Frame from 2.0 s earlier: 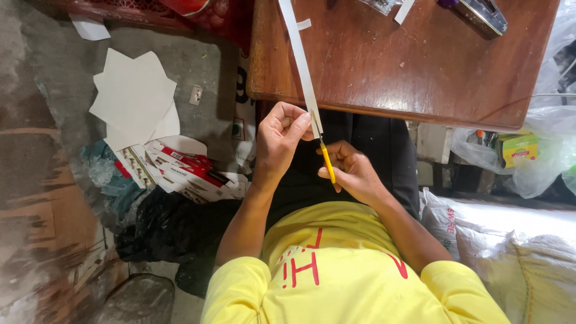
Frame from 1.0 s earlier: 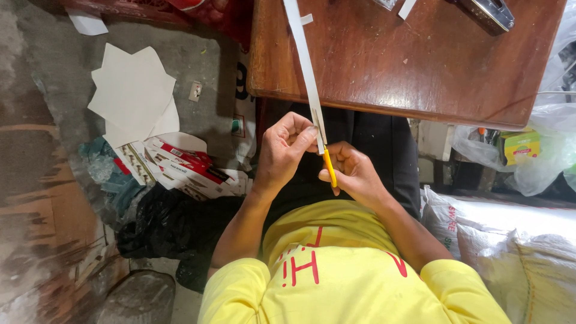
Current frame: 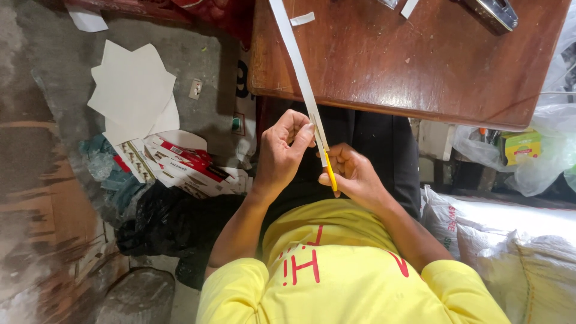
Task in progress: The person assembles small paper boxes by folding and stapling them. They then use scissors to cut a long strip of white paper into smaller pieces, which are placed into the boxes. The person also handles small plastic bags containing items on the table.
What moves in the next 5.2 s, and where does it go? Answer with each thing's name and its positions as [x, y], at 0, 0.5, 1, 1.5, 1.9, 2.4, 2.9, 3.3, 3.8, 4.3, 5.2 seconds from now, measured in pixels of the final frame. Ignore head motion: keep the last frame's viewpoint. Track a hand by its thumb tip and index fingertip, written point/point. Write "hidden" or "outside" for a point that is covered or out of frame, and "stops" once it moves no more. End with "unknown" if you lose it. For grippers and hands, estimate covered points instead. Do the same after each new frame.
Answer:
yellow-handled scissors: [327, 157] [327, 161] [327, 163] [326, 159] [328, 165] [325, 165] [325, 165] [323, 164] stops
long white paper strip: [299, 68] [301, 70] [296, 72] [297, 74] [295, 80] [298, 87] [301, 89] [299, 92] [300, 96] [299, 97] [296, 106]
left hand: [310, 125]/[311, 132] [311, 127]/[312, 135] [314, 129]/[314, 134] [311, 118]/[307, 125] [310, 121]/[310, 130] [307, 126]/[307, 139] [309, 133]/[310, 145] [310, 136]/[310, 145] [305, 127]/[305, 136] [303, 134]/[305, 144] [297, 132]/[298, 144]
right hand: [319, 179]/[320, 157] [317, 178]/[326, 149] [317, 179]/[320, 158] [317, 176]/[322, 157] [318, 183]/[320, 156] [322, 185]/[319, 163] [320, 185]/[318, 159] [319, 183]/[316, 163] [315, 185]/[316, 160] [316, 187]/[315, 165] [319, 190]/[317, 169]

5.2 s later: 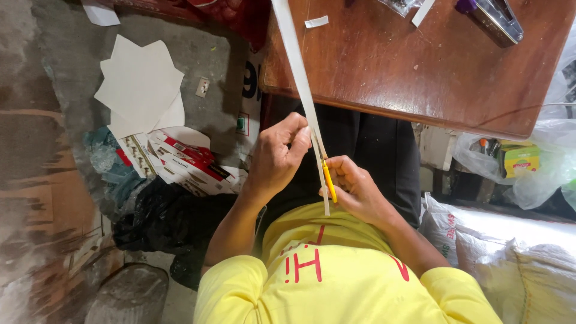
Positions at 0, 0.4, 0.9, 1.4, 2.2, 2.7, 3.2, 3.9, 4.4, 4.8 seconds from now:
long white paper strip: [308, 103] [309, 110] [314, 118] [306, 118] [318, 140] [316, 138] [319, 148] [323, 160] [322, 160] [325, 170]
left hand: [307, 128]/[307, 140] [311, 133]/[311, 148] [314, 142]/[316, 155] [302, 126]/[303, 140] [312, 145]/[313, 160] [306, 127]/[307, 138] [310, 136]/[310, 147] [313, 141]/[313, 148] [309, 134]/[310, 148] [316, 143]/[314, 156]

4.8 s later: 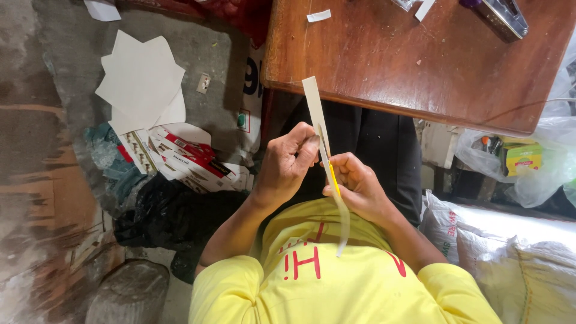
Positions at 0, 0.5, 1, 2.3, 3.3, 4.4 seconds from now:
long white paper strip: [327, 166] [327, 167] [330, 176] [331, 179] [336, 190] [345, 199]
left hand: [317, 138]/[316, 151] [316, 135]/[314, 145] [317, 138]/[314, 152] [313, 134]/[313, 148] [319, 145]/[316, 160] [325, 134]/[340, 127]
right hand: [322, 189]/[323, 164] [322, 185]/[324, 163] [322, 190]/[323, 163] [326, 190]/[327, 164] [322, 188]/[322, 161] [326, 185]/[335, 173]

